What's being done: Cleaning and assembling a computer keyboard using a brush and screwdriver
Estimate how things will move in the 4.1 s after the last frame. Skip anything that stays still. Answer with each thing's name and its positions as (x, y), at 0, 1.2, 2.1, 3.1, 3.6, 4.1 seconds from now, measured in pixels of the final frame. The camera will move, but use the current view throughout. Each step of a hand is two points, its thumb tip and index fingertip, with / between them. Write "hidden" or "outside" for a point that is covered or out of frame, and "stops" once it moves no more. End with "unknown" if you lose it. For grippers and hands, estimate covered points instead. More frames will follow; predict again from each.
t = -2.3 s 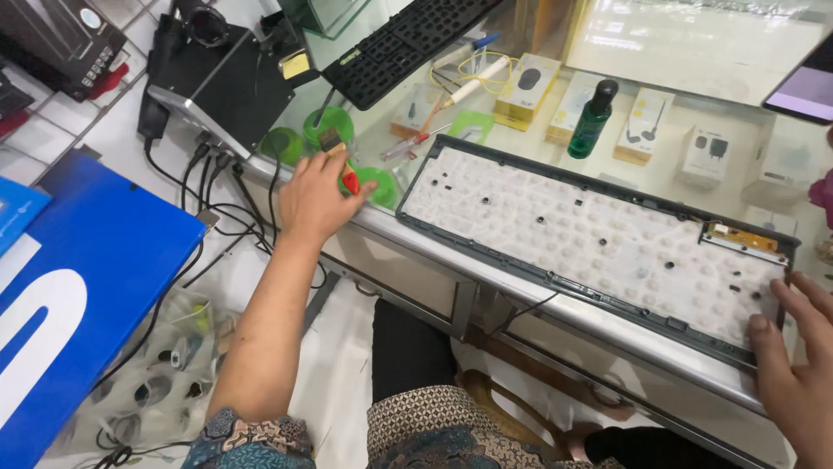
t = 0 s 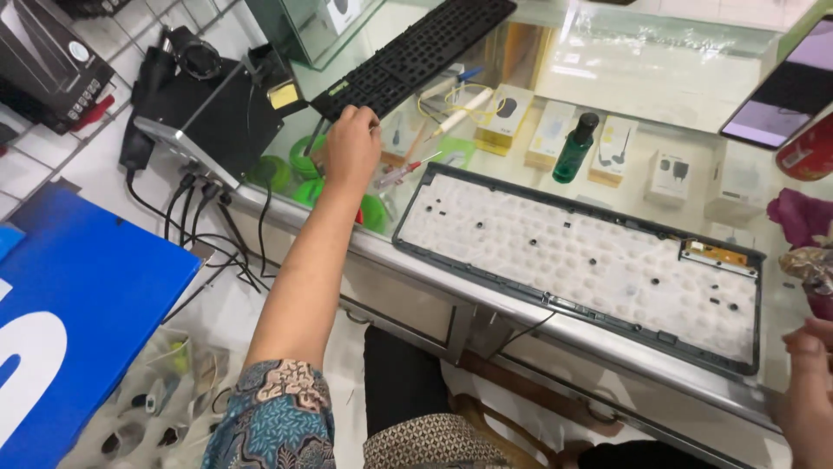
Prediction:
black keyboard top cover with keys: (414, 56) (422, 35) (591, 1) (575, 321) (602, 241) (583, 254)
left hand: (379, 133)/(374, 131) (388, 62)/(391, 57) (498, 121)/(477, 110) (369, 229)/(373, 208) (411, 198)/(412, 197) (422, 216)/(414, 204)
right hand: (798, 337)/(800, 320) (796, 328)/(783, 325) (761, 350)/(750, 330) (781, 431)/(745, 397) (802, 268)/(810, 252) (763, 286)/(778, 265)

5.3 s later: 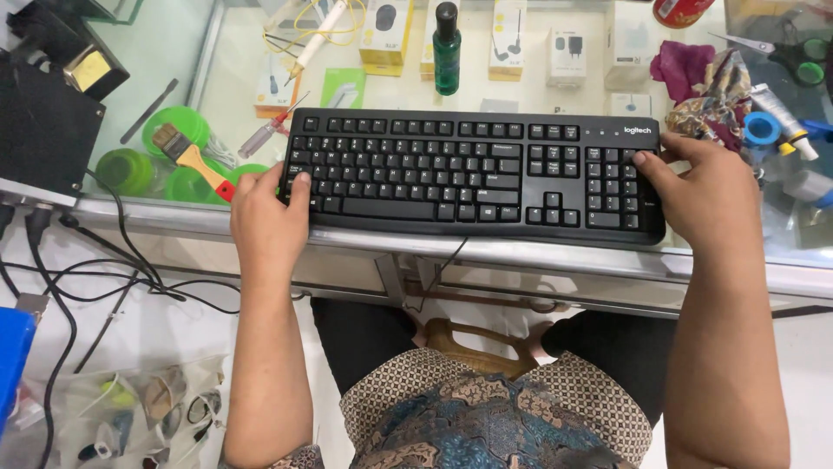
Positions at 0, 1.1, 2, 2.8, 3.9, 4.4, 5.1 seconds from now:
black keyboard top cover with keys: (471, 176) (507, 119) (481, 154) (497, 162) (503, 157) (486, 165) (485, 150)
left hand: (303, 177)/(283, 164) (261, 136)/(266, 112) (282, 157)/(278, 137) (281, 156)/(280, 141) (341, 128)/(294, 83) (388, 151)/(341, 87) (350, 220)/(329, 165)

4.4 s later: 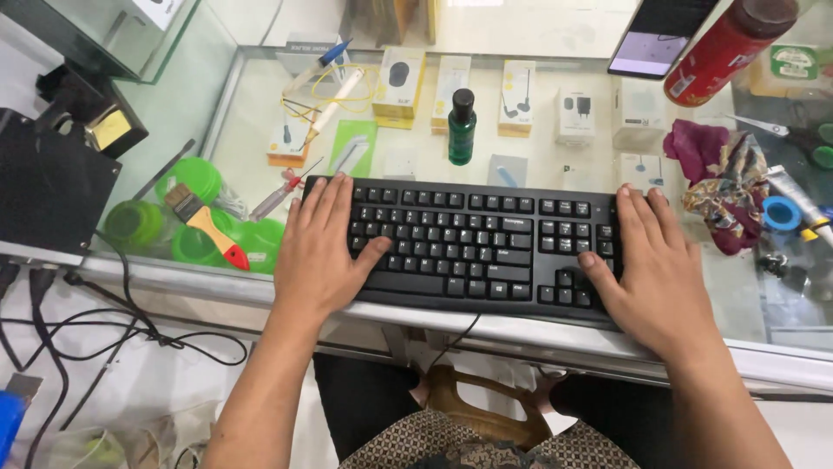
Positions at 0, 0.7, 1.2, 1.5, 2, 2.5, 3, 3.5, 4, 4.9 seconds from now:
black keyboard top cover with keys: (475, 250) (474, 238) (473, 265) (480, 267) (483, 254) (488, 253) (501, 256) (493, 262) (486, 262) (477, 264)
left hand: (387, 237)/(347, 178) (350, 297)/(333, 248) (318, 308)/(308, 257) (341, 314)/(318, 253) (465, 300)/(471, 283) (479, 303)/(481, 285) (490, 299)/(493, 282) (345, 292)/(347, 278) (330, 282)/(338, 272) (297, 297)/(268, 262)
right hand: (590, 253)/(622, 191) (613, 266)/(616, 204) (658, 365)/(612, 314) (673, 339)/(628, 334) (688, 338)/(651, 296) (692, 334)/(655, 287) (575, 304)/(573, 281) (568, 297)/(569, 284) (567, 289)/(568, 279) (586, 294)/(581, 273)

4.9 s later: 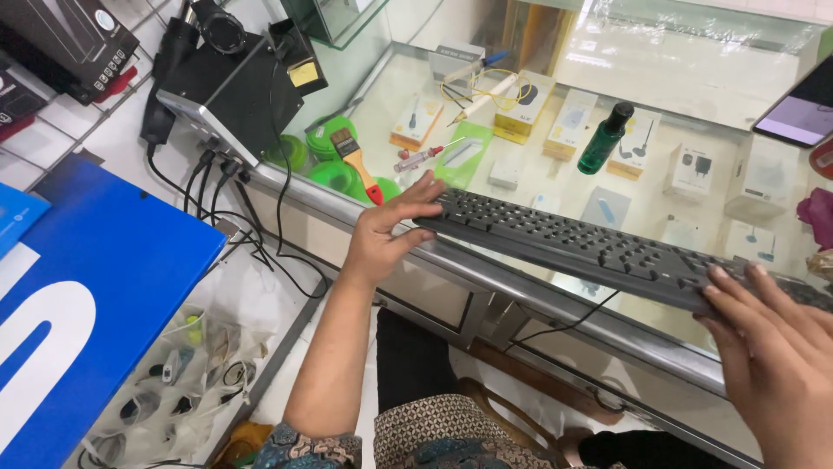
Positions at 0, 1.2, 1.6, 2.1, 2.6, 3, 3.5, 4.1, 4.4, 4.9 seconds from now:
black keyboard top cover with keys: (612, 254) (662, 266) (658, 261) (642, 272) (655, 263) (643, 258) (586, 254) (583, 243) (576, 243) (595, 252)
grey keyboard base with cable: hidden hidden hidden (648, 229) (671, 214) (661, 214) (611, 206) hidden hidden hidden
left hand: (436, 238)/(427, 201) (453, 209)/(464, 180) (459, 180)/(471, 156) (446, 194)/(460, 168) (447, 166)/(457, 151) (446, 168)/(451, 156) (416, 150)/(420, 139) (407, 136)/(413, 131) (397, 136)/(399, 129) (408, 170)/(417, 168)

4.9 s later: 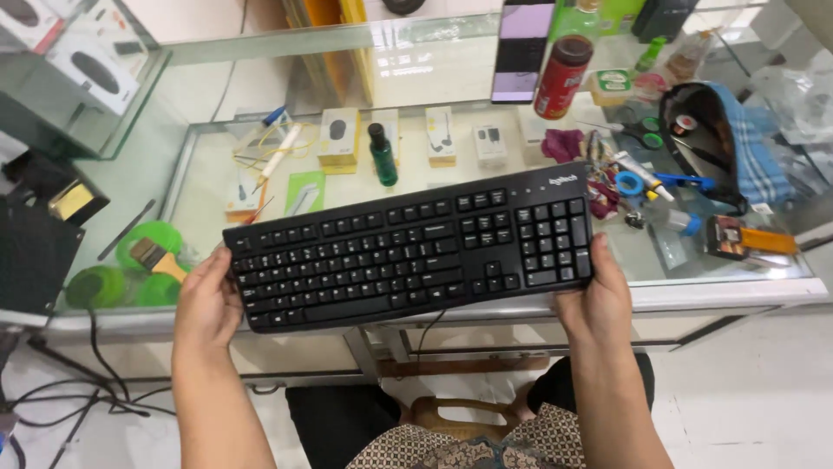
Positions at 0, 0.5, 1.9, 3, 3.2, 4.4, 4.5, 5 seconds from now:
black keyboard top cover with keys: (414, 251) (397, 238) (407, 256) (394, 269) (396, 267) (336, 284) (337, 285) (366, 270)
grey keyboard base with cable: hidden (389, 190) (404, 227) (383, 241) (385, 239) (318, 257) (319, 258) (353, 243)
left hand: (227, 252)/(236, 246) (199, 245)/(210, 227) (415, 235)/(421, 224) (298, 265)/(309, 245) (301, 260)/(308, 245) (149, 296)/(173, 260) (152, 289)/(178, 262) (195, 291)/(204, 256)
right hand: (601, 234)/(579, 219) (575, 227)/(568, 183) (562, 225)/(583, 221) (541, 223)/(524, 210) (545, 224)/(532, 206) (442, 242)/(431, 228) (441, 244)/(426, 226) (477, 220)/(476, 193)

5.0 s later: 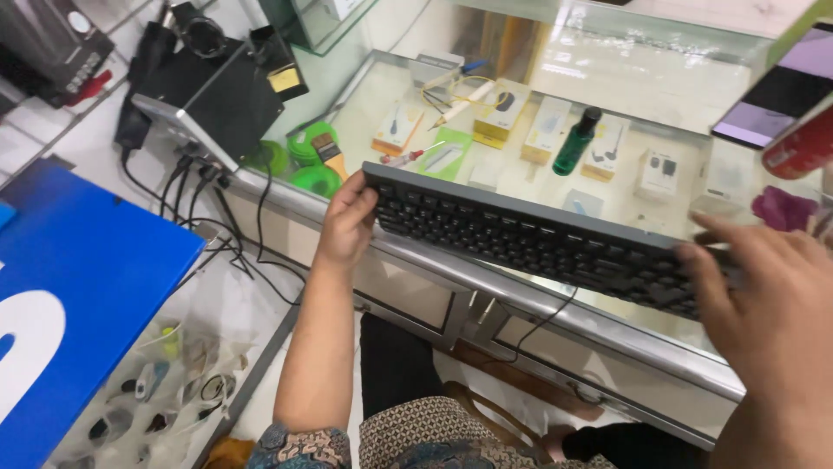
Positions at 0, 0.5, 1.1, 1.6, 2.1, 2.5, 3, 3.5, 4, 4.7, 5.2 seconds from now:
black keyboard top cover with keys: (534, 242) (559, 252) (558, 254) (553, 272) (615, 281) hidden hidden hidden hidden hidden hidden
grey keyboard base with cable: (534, 211) hidden hidden hidden (606, 253) outside outside (684, 376) (653, 332) (628, 293) (583, 266)
left hand: (372, 192)/(386, 166) (398, 186)/(403, 181) (412, 205)/(424, 172) (391, 248)/(393, 210) (500, 399)/(467, 332) outside (592, 412)/(578, 387) (435, 186)/(451, 173) (454, 216)/(474, 201) (471, 200)/(465, 187) (446, 180)/(444, 167)
right hand: (684, 243)/(696, 215) (769, 310)/(768, 281) (763, 316)/(769, 293) (808, 326)/(793, 290) (557, 393)/(677, 361) outside outside outside/(816, 450) (771, 411)/(743, 366) (717, 369)/(662, 400) (703, 384)/(676, 387)

